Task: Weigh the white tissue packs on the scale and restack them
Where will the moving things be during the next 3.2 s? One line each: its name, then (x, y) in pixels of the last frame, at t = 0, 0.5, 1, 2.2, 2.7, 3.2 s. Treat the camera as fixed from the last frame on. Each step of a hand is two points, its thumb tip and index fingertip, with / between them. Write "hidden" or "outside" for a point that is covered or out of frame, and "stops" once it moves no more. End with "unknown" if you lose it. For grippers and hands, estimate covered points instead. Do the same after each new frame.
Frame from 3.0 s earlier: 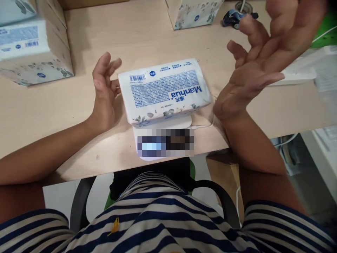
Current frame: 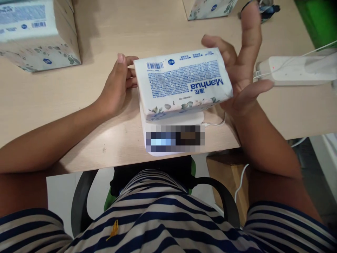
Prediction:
white Manhua tissue pack: hidden (173, 78) outside outside stops
left hand: (113, 37)/(142, 65) (105, 44)/(127, 59) (120, 60)/(124, 69) (135, 77)/(135, 76) (132, 75)/(139, 82) (132, 76)/(139, 83)

